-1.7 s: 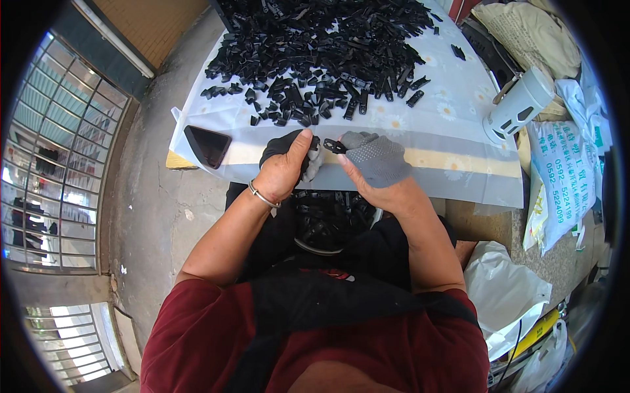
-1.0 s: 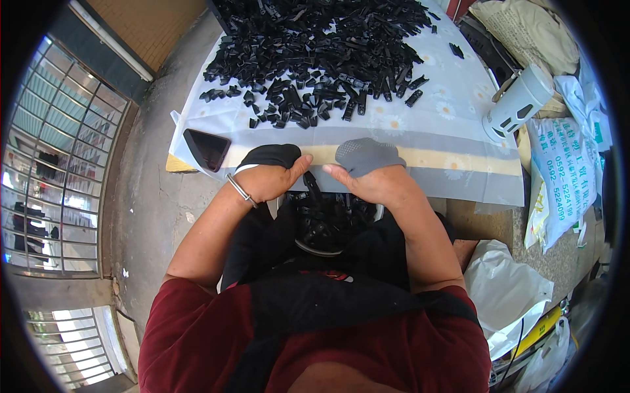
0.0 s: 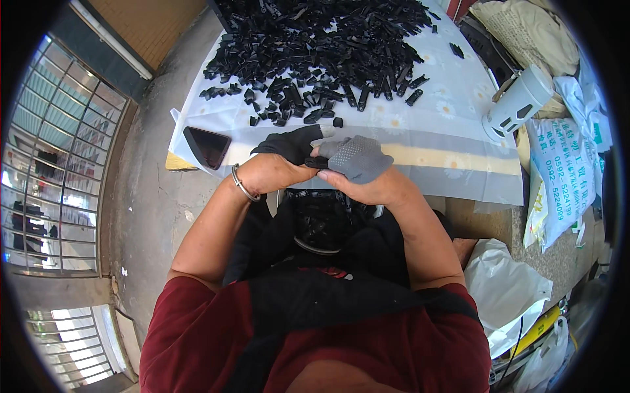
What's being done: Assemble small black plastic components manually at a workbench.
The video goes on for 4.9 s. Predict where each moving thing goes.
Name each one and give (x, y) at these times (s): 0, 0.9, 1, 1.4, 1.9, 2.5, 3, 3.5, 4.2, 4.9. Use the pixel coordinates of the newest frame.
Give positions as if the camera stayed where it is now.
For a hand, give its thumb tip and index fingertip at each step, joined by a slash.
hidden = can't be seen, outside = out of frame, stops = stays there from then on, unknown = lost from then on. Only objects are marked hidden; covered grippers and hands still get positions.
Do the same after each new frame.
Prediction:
long black plastic piece: (317, 162) (327, 154) (331, 154) (328, 160) hidden hidden hidden hidden hidden hidden
long black plastic piece: (363, 98) (363, 98) (363, 98) (363, 98) (367, 108) (370, 117) (342, 133) (323, 153) (317, 168) hidden
small black plastic clip: (338, 122) (338, 122) (338, 122) (338, 122) (336, 122) (328, 135) (322, 145) (317, 152) hidden hidden
left hand: (315, 164)/(325, 133) (309, 133)/(318, 149) (309, 133)/(318, 154) (325, 143)/(324, 156) (333, 128)/(329, 118) (318, 134)/(318, 123) (319, 149)/(312, 155) (309, 139)/(321, 154) (315, 153)/(316, 165) (294, 193)/(291, 188)
right hand: (323, 171)/(319, 149) (336, 167)/(341, 151) (338, 168)/(342, 152) (330, 170)/(334, 160) (359, 103)/(365, 100) (384, 116)/(383, 108) (344, 146)/(351, 132) (323, 167)/(327, 146) (320, 176)/(328, 165) (376, 117)/(380, 100)

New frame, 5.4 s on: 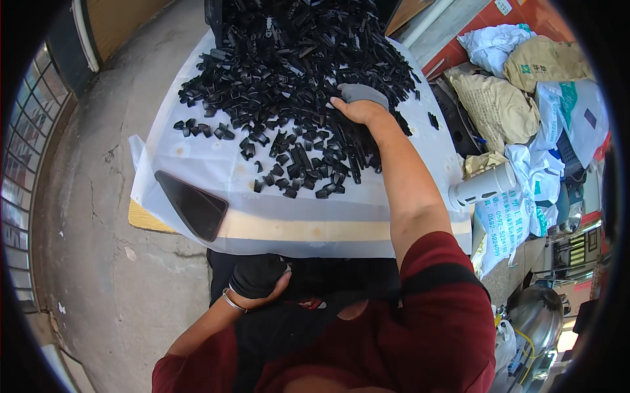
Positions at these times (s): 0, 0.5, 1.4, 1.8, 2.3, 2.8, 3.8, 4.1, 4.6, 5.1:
pile of black plastic parts: (300, 88) (314, 105) (316, 108) (312, 88) (326, 99) (344, 111) (327, 132) stops
long black plastic piece: hidden hidden hidden hidden hidden hidden (344, 246) (337, 278) (331, 264) (337, 267)
left hand: (286, 275)/(283, 272) (294, 268)/(289, 268) (237, 155)/(229, 133) (213, 71)/(197, 72) (298, 117)/(290, 108) (320, 151)/(317, 142) (312, 226)/(320, 222) (324, 273)/(330, 253) (326, 271)/(318, 256) (317, 254)/(312, 259)
right hand: (334, 99)/(343, 91) (366, 161)/(369, 146) (409, 186)/(407, 183) (433, 205)/(429, 207) (423, 200)/(422, 201) (397, 208)/(392, 207) (335, 259)/(340, 248) (333, 278)/(333, 261) (331, 278)/(333, 263) (348, 284)/(350, 275)

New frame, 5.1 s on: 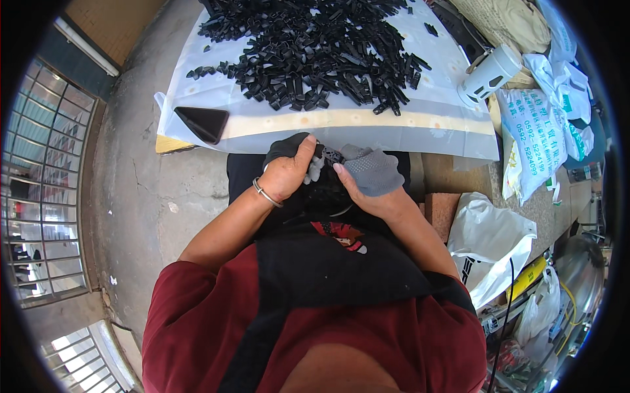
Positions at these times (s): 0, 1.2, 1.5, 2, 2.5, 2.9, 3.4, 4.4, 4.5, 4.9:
long black plastic piece: hidden hidden hidden hidden (311, 113) (304, 110) (305, 119) (308, 141) stops
left hand: (311, 144)/(314, 156) (325, 143)/(325, 155) (329, 147)/(318, 152) (311, 111)/(308, 107) (300, 120)/(296, 115) (294, 115)/(292, 104) (298, 139)/(286, 130) (292, 137)/(303, 143) (288, 130)/(300, 139) (293, 127)/(300, 144)
right hand: (338, 166)/(344, 160) (337, 171)/(340, 159) (329, 170)/(336, 164) (348, 103)/(356, 97) (317, 122)/(320, 112) (312, 117)/(316, 112) (317, 122)/(314, 115) (299, 150)/(303, 133) (305, 147)/(310, 131) (313, 150)/(318, 139)

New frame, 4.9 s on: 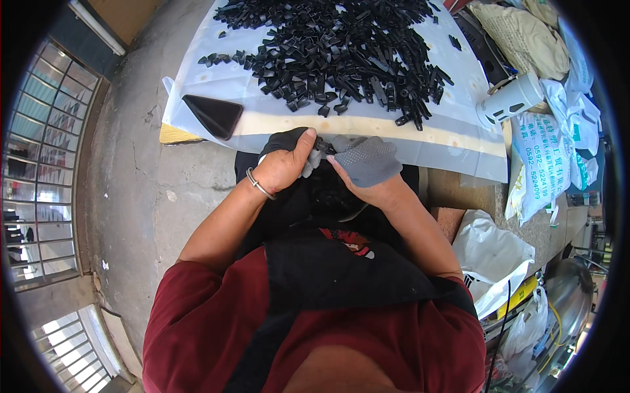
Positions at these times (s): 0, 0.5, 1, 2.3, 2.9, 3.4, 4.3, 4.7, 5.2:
long black plastic piece: (326, 148) (322, 165) hidden hidden hidden hidden hidden hidden hidden
long black plastic piece: hidden hidden hidden (337, 155) (341, 167) hidden hidden hidden hidden
long black plastic piece: hidden hidden hidden hidden (405, 119) (405, 119) (341, 147) (345, 151) (346, 154)
left hand: (312, 131)/(315, 148) (320, 135)/(306, 139) (316, 110)/(319, 103) (331, 139)/(330, 144) (340, 156)/(337, 164) (339, 104)/(338, 100) (331, 149)/(337, 137) (328, 126)/(331, 138) (337, 132)/(335, 141)
right hand: (332, 157)/(337, 146) (341, 156)/(346, 146) (356, 94)/(361, 87) (338, 165)/(343, 157) (339, 177)/(346, 172) (426, 122)/(414, 106) (339, 154)/(347, 140) (350, 166)/(355, 156) (348, 163)/(354, 154)

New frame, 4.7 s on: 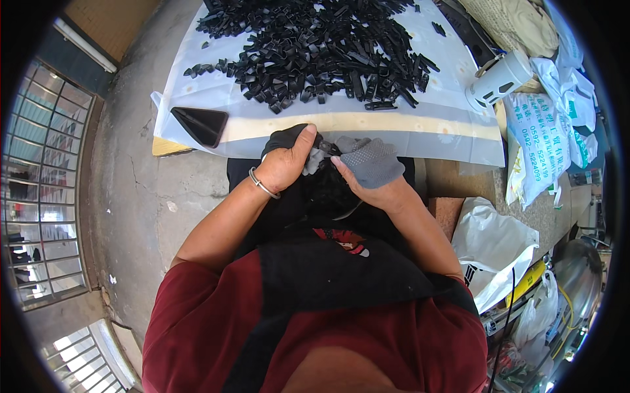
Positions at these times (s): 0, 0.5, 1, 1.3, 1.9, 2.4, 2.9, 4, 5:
long black plastic piece: (329, 148) (329, 151) (331, 165) (332, 167) (326, 167) hidden hidden hidden hidden
long black plastic piece: (379, 105) (379, 105) (379, 105) (379, 105) (379, 105) (370, 107) (336, 128) (328, 154) hidden
left hand: (311, 125)/(316, 137) (320, 130)/(320, 139) (322, 150)/(325, 150) (328, 154)/(325, 156) (327, 152)/(314, 160) (309, 100)/(306, 93) (281, 101)/(281, 86) (306, 134)/(316, 161) (288, 113)/(287, 104)
right hand: (336, 163)/(341, 152) (334, 160)/(339, 150) (333, 174)/(338, 157) (333, 178)/(338, 167) (331, 182)/(336, 172) (380, 111)/(383, 99) (339, 138)/(342, 130) (338, 167)/(339, 152) (404, 100)/(411, 101)

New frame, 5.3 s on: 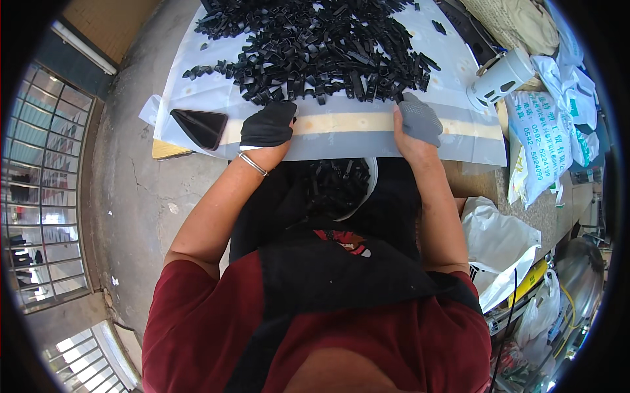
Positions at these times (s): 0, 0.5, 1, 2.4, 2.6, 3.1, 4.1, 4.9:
long black plastic piece: (400, 98) (330, 151) (327, 158) hidden hidden hidden hidden hidden
long black plastic piece: hidden hidden hidden (379, 100) (378, 117) (358, 119) (327, 148) (324, 151)
left hand: (290, 117)/(291, 109) (318, 154)/(318, 140) (310, 140)/(321, 151) (277, 113)/(277, 101) (270, 120)/(274, 106) (275, 113)/(269, 106) (312, 160)/(322, 143) (313, 142)/(323, 146)
right hand: (395, 109)/(401, 100) (323, 165)/(330, 144) (337, 168)/(341, 155) (375, 117)/(376, 109) (389, 120)/(380, 109) (361, 134)/(363, 121) (329, 158)/(333, 140) (326, 160)/(328, 144)

